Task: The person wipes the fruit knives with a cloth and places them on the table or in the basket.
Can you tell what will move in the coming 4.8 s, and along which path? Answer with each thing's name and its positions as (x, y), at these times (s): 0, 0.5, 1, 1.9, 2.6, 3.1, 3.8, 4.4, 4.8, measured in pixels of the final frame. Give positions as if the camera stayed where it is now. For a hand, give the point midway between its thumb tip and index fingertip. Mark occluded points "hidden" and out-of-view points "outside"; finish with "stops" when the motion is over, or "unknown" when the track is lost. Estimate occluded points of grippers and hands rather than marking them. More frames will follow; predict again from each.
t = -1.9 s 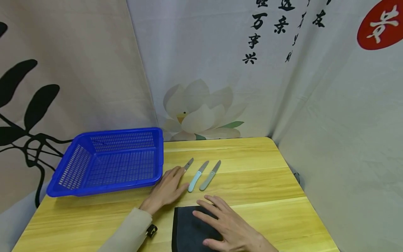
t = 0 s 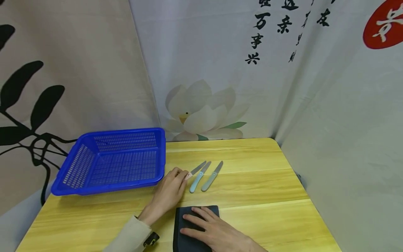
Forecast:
pink-handled fruit knife: (190, 175) (189, 183) (183, 188) (174, 193) (172, 195) (171, 196) (173, 196) hidden hidden
dark gray cloth: (197, 230) (197, 230) (197, 230) (196, 230) (200, 232) (213, 218) (221, 193) (205, 198) (203, 199)
left hand: (184, 176) (184, 183) (177, 191) (169, 198) (169, 198) (169, 200) (171, 198) (182, 200) (184, 201)
right hand: (182, 244) (182, 244) (180, 243) (181, 240) (186, 235) (201, 217) (213, 191) (193, 198) (191, 201)

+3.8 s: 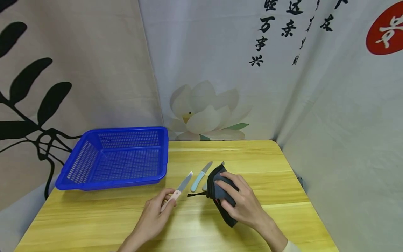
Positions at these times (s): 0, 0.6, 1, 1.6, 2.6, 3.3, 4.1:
pink-handled fruit knife: (177, 193) hidden hidden hidden (189, 198) (190, 199) (186, 192)
dark gray cloth: (223, 193) (206, 197) (205, 198) (207, 194) (214, 187) (221, 183) (214, 189)
left hand: (173, 196) (184, 198) (185, 200) (187, 200) (185, 202) (185, 204) (181, 197)
right hand: (215, 190) (195, 197) (193, 200) (194, 198) (202, 189) (209, 185) (203, 190)

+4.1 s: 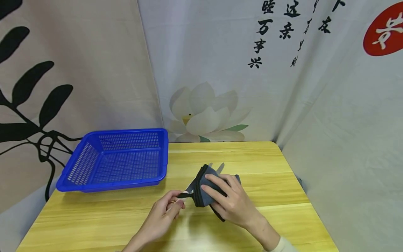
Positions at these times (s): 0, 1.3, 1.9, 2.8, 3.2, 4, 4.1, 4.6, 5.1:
pink-handled fruit knife: (185, 193) hidden hidden (189, 199) (188, 199) (183, 195) (180, 198) (180, 199) (181, 201)
dark gray cloth: (213, 190) (202, 199) (206, 193) (214, 187) (218, 184) (207, 195) (204, 198) (201, 200) (205, 194)
right hand: (202, 190) (190, 204) (194, 197) (201, 189) (206, 185) (194, 196) (192, 201) (189, 205) (192, 198)

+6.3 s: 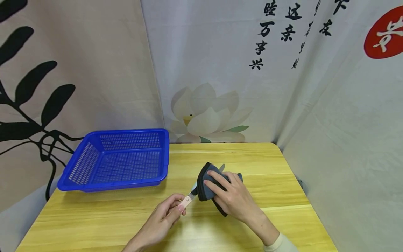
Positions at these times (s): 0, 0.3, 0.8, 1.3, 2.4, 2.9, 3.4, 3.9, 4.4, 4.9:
dark gray cloth: (217, 185) (220, 182) (203, 201) (199, 206) (209, 192) (212, 189) (217, 186) (222, 182) (209, 192) (204, 197)
right hand: (205, 188) (208, 184) (191, 203) (187, 210) (196, 196) (200, 192) (206, 188) (210, 183) (197, 195) (192, 202)

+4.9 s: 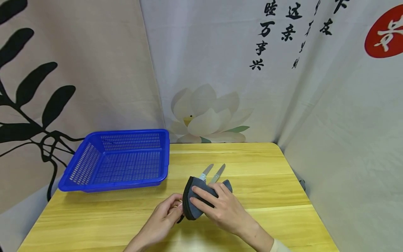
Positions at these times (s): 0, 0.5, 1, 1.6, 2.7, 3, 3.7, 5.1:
dark gray cloth: (205, 197) (204, 197) (212, 190) (215, 187) (223, 183) (227, 183) (227, 184) (211, 194)
right hand: (193, 202) (193, 201) (197, 193) (201, 190) (211, 185) (215, 185) (215, 186) (199, 198)

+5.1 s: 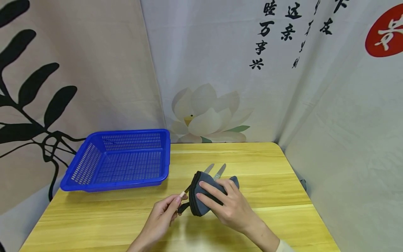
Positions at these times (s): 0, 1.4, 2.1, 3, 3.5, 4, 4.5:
dark gray cloth: (211, 194) (207, 192) (216, 182) (211, 189) (202, 198) (206, 192) (211, 187)
left hand: (181, 197) (183, 206) (184, 202) (180, 197) stops
right hand: (199, 197) (195, 195) (203, 186) (199, 192) (189, 201) (196, 194) (198, 189)

